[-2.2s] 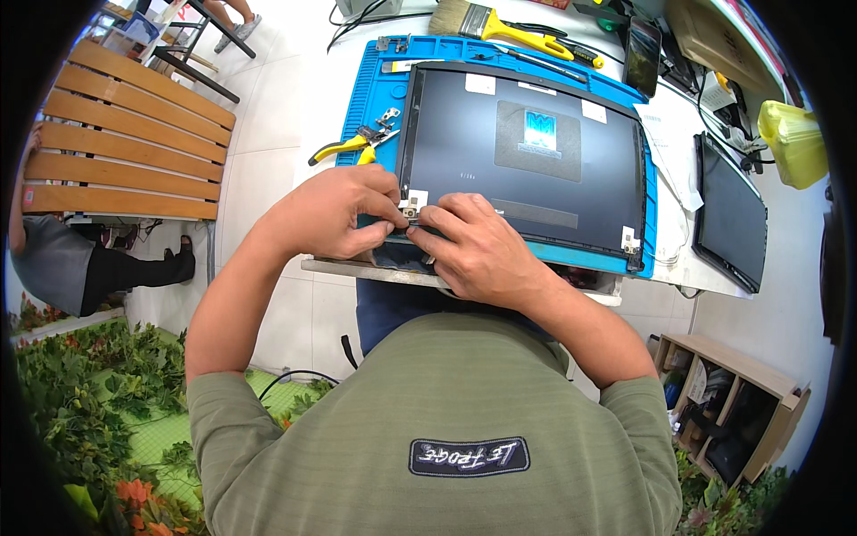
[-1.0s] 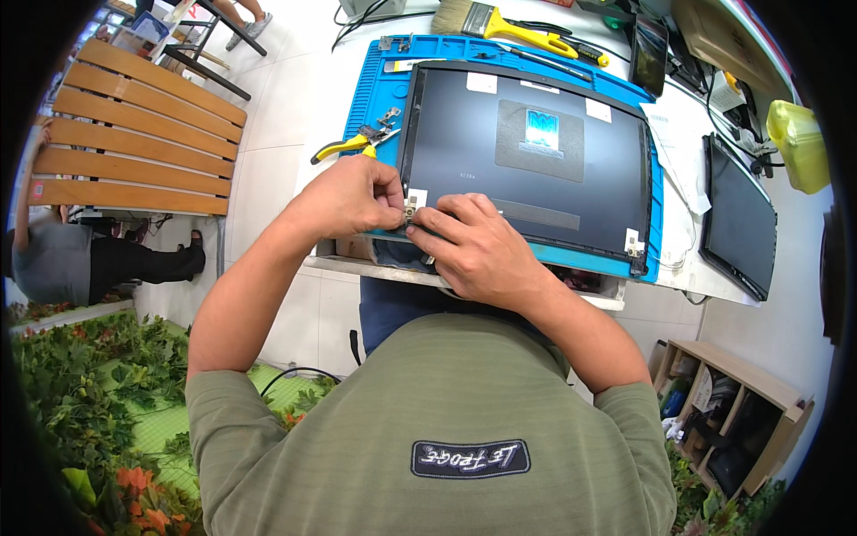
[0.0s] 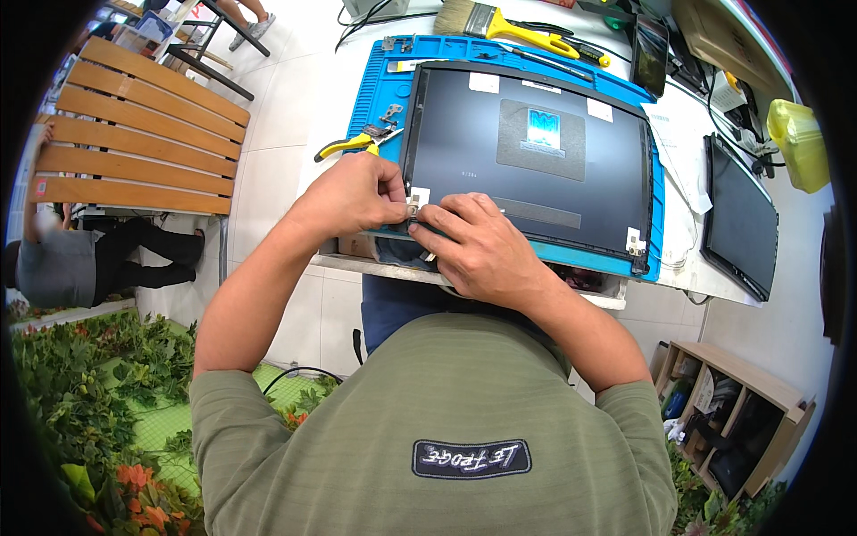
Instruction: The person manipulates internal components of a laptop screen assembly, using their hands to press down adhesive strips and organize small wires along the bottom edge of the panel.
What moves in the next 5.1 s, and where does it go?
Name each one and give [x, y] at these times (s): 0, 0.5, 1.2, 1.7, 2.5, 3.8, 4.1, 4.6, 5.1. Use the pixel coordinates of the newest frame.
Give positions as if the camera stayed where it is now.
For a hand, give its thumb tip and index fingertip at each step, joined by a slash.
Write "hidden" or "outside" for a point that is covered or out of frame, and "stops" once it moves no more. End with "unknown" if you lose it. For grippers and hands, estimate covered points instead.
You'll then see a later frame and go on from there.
left hand: [402, 213]/[389, 209] [404, 215]/[390, 211] [407, 215]/[394, 212] [404, 211]/[391, 205] [410, 214]/[396, 211] [403, 219]/[402, 208] [405, 217]/[407, 208] [393, 231]/[406, 221] [397, 229]/[406, 222]
right hand: [439, 254]/[419, 228] [446, 252]/[426, 222] [440, 249]/[431, 222] [440, 248]/[427, 220] [437, 213]/[439, 206] [432, 213]/[446, 201] stops

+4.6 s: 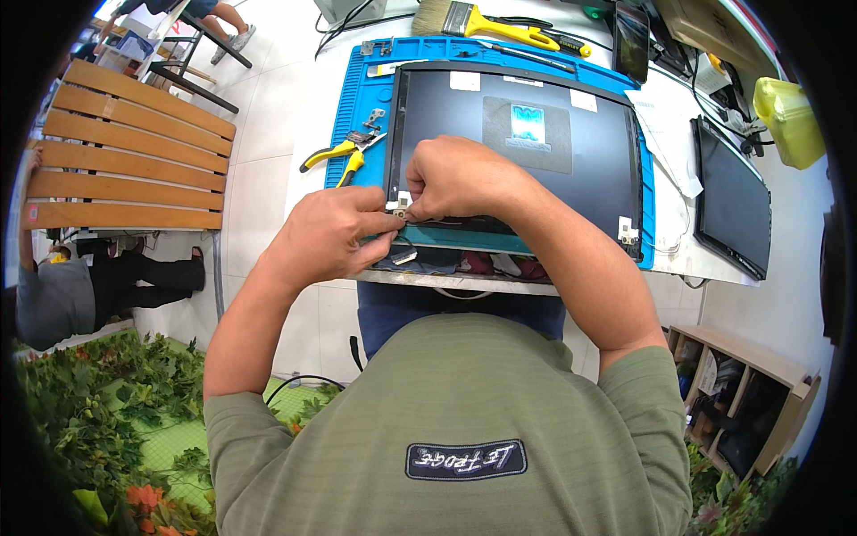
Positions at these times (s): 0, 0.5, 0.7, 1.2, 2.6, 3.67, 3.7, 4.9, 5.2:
black display cable with silver connector: [403, 252] [402, 250] [403, 251] [403, 255] [403, 253] [408, 254] [408, 254] [391, 178] [389, 181]
left hand: [383, 236]/[396, 225] [387, 234]/[395, 226] [385, 226]/[391, 221] [381, 221]/[392, 215] [391, 227]/[393, 220] [389, 231]/[385, 219] [389, 233]/[385, 218] [402, 201]/[393, 191] [401, 208]/[395, 192]
right hand: [419, 217]/[430, 204] [419, 217]/[430, 203] [424, 214]/[427, 206] [437, 228]/[420, 224] [434, 227]/[420, 225] [421, 225]/[420, 219] [421, 225]/[420, 220] [429, 227]/[423, 221] [429, 227]/[422, 220]

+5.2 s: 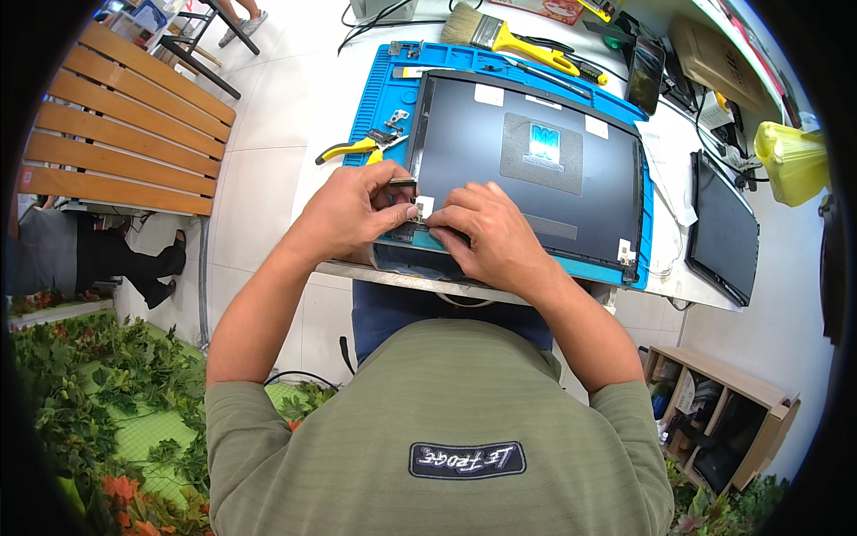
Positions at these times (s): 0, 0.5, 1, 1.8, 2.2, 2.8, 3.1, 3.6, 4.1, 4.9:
black display cable with silver connector: [404, 184] [415, 185] [417, 184] [413, 180] [417, 199] [415, 177] [413, 178] [417, 179] [416, 183] [415, 192]
left hand: [413, 212]/[408, 196] [407, 220]/[425, 175] [412, 217]/[423, 171] [403, 221]/[419, 150] [402, 220]/[437, 177] [397, 224]/[402, 219] [395, 225]/[395, 219] [394, 228]/[396, 217] [404, 236]/[382, 231] [413, 221]/[395, 220]
right hand: [440, 233]/[434, 226] [438, 234]/[437, 229] [434, 232]/[435, 226] [423, 197]/[422, 181] [426, 195]/[426, 185] [424, 190]/[423, 176] [425, 193]/[420, 179] [430, 197]/[425, 175] [425, 203]/[425, 174] [427, 213]/[429, 188]

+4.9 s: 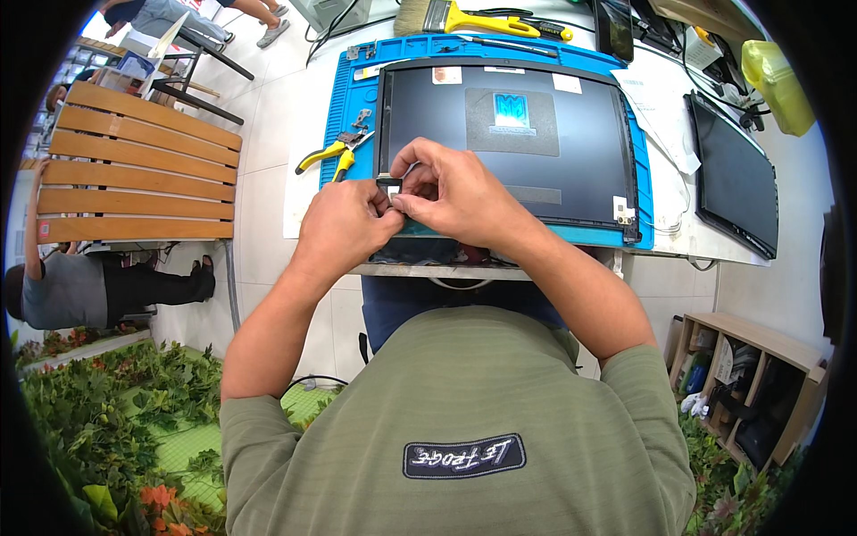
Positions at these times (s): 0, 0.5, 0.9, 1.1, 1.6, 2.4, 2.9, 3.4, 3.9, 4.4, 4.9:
black display cable with silver connector: [390, 184] [404, 213] [399, 204] [394, 212] [395, 192] [392, 192] [395, 214] [388, 212] [386, 199] [386, 205] [391, 207]
left hand: [394, 212]/[379, 214] [391, 218]/[382, 216] [388, 221]/[385, 213] [386, 223]/[382, 214] [389, 218]/[380, 211] [392, 216]/[375, 219] [381, 227]/[377, 213] [382, 219]/[379, 207] [394, 212]/[372, 215] [391, 220]/[373, 218] [391, 224]/[376, 216]
right hand: [401, 201]/[400, 177] [421, 208]/[425, 194] [427, 230]/[421, 213] [423, 241]/[410, 218] [417, 248]/[408, 215] [423, 240]/[409, 216] [422, 242]/[412, 220] [422, 238]/[413, 219] [427, 231]/[413, 213] [427, 233]/[416, 218] [430, 237]/[411, 219]

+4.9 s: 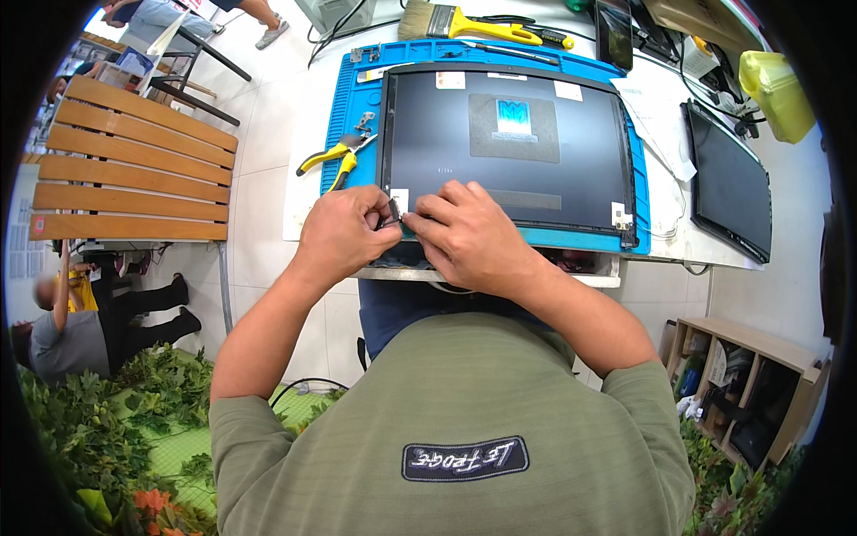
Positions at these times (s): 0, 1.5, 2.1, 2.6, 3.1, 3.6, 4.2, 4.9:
black display cable with silver connector: [392, 210] [390, 210] [393, 210] [401, 200] [398, 197] [402, 189] stops
left hand: [392, 227]/[377, 219] [387, 226]/[377, 218] [386, 226]/[371, 218] [387, 215]/[373, 211] [380, 222]/[378, 214] [389, 214]/[382, 212] [393, 207]/[379, 209] [394, 210]/[380, 211]
right hand: [431, 240]/[413, 223] [435, 236]/[420, 220] [420, 215]/[420, 213] [420, 207]/[420, 203] [417, 211]/[425, 201] [416, 211]/[430, 201] stops

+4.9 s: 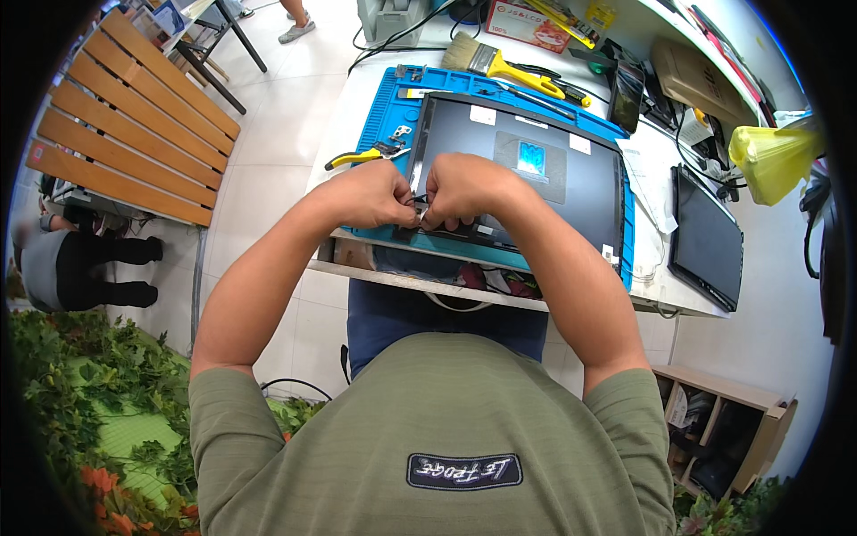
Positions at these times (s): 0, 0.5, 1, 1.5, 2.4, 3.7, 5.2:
black display cable with silver connector: [420, 201] [419, 205] [413, 208] [413, 206] [426, 218] [425, 216] [415, 204]
right hand: [433, 228]/[445, 220] [429, 232]/[446, 220] [426, 231]/[443, 222] [429, 230]/[448, 221] [443, 271]/[445, 265] [445, 263]/[426, 239] [434, 266]/[417, 231]

